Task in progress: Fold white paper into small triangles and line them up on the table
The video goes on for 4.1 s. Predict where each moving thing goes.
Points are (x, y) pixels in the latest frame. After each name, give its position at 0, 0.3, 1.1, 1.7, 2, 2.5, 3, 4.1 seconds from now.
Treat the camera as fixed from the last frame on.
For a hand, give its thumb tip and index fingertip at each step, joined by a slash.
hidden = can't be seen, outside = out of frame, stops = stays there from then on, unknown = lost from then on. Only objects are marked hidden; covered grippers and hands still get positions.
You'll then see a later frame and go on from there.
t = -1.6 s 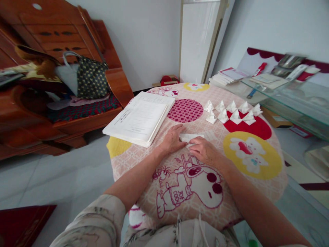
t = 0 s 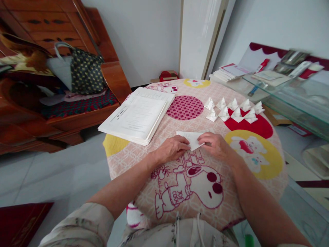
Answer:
right hand: (202, 145)/(198, 147) (199, 140)/(197, 143) (194, 137)/(193, 140) (194, 137)/(193, 141) (194, 137)/(193, 141) (196, 135)/(194, 136) (197, 143)/(193, 139) (197, 139)/(195, 132)

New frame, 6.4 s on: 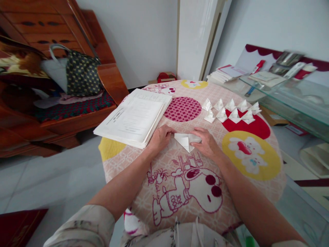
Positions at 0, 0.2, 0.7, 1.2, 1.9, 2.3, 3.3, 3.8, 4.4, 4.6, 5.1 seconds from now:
left hand: (169, 133)/(175, 133) (170, 133)/(176, 133) (169, 134)/(176, 132) (171, 134)/(174, 133) (173, 135)/(176, 134) (174, 136)/(176, 137) (181, 139)/(183, 134) (184, 142)/(184, 134) (180, 138)/(184, 135) (180, 138)/(184, 136) (183, 139)/(184, 142)
right hand: (192, 143)/(189, 133) (192, 143)/(189, 132) (192, 143)/(189, 133) (192, 143)/(189, 133) (192, 143)/(189, 133) (192, 143)/(189, 133) (192, 142)/(188, 133) (193, 141)/(189, 132) (194, 140)/(191, 135) (195, 140)/(192, 139) (194, 141)/(192, 145)

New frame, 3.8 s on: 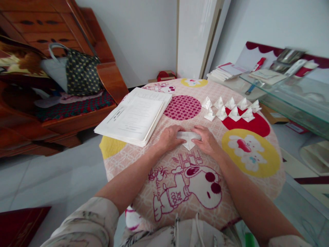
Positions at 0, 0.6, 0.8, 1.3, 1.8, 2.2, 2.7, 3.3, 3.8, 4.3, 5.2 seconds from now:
left hand: (183, 140)/(184, 132) (180, 137)/(184, 133) (180, 136)/(184, 134) (183, 138)/(184, 140) (184, 144)/(186, 140) (186, 146)/(188, 142) (187, 149)/(190, 142) (187, 148)/(190, 142) (182, 136)/(181, 136) (177, 136)/(180, 135) (169, 131)/(175, 129)
right hand: (193, 139)/(189, 130) (194, 138)/(190, 134) (195, 138)/(191, 137) (194, 139)/(192, 143) (194, 139)/(192, 143) (197, 136)/(192, 133) (192, 136)/(189, 134) (206, 135)/(204, 133) (189, 139)/(189, 139) (189, 140)/(189, 139) (188, 144)/(187, 145)

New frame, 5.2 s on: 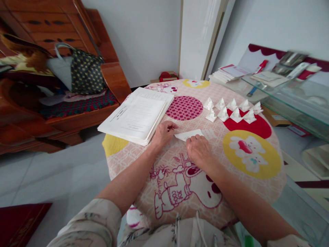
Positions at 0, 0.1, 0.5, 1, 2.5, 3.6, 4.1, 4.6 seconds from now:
white folded paper triangle: (188, 135) (188, 134) (190, 130) (189, 142) (191, 146) (184, 129) (191, 139) (191, 143)
left hand: (171, 130)/(177, 128) (171, 130)/(177, 127) (188, 137)/(188, 132) (185, 145)/(187, 142) (183, 147)/(182, 149) (190, 136)/(190, 131) (181, 138)/(181, 134) (183, 145)/(187, 143)
right hand: (190, 144)/(189, 145) (191, 141)/(190, 142) (198, 133)/(196, 135) (196, 138)/(196, 138) (200, 144)/(197, 148) (187, 139)/(187, 139) (197, 141)/(197, 144) (198, 144)/(200, 145)

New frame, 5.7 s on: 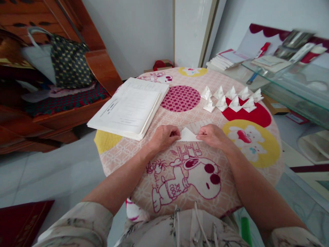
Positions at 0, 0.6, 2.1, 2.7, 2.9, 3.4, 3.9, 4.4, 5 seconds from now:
left hand: (179, 138)/(179, 139) (179, 138)/(179, 139) (176, 137)/(178, 137) (178, 136)/(182, 138) (180, 142)/(185, 142) (180, 144)/(191, 140) (180, 143)/(186, 143) (181, 142)/(187, 142) (182, 139)/(184, 135)
right hand: (198, 137)/(202, 140) (197, 136)/(201, 139) (198, 138)/(204, 142) (199, 138)/(203, 141) (200, 138)/(204, 140) (195, 137)/(192, 137) (197, 140)/(195, 141) (196, 135)/(197, 136) (188, 139)/(190, 140)

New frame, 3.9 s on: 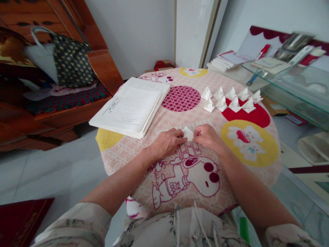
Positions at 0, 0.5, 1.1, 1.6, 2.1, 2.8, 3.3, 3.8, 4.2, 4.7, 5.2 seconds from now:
white folded paper triangle: (188, 134) (189, 134) (186, 132) (184, 135) (184, 132) (182, 146) (184, 146) (182, 145) (179, 143) (180, 139) (184, 148)
left hand: (180, 142)/(186, 142) (181, 141)/(187, 141) (182, 138)/(184, 134) (170, 138)/(181, 134) (165, 133)/(173, 127) (176, 144)/(176, 143) (178, 148)/(176, 144) (177, 146)/(176, 143) (177, 146)/(170, 140) (174, 145)/(175, 142) (177, 150)/(175, 154)
right hand: (196, 139)/(195, 140) (195, 134)/(197, 135) (188, 138)/(190, 139) (189, 139)/(191, 140) (190, 133)/(192, 129) (188, 145)/(185, 147) (188, 145)/(185, 147) (185, 148)/(185, 148) (183, 148)/(184, 152) (183, 149)/(185, 155) (196, 144)/(191, 141)

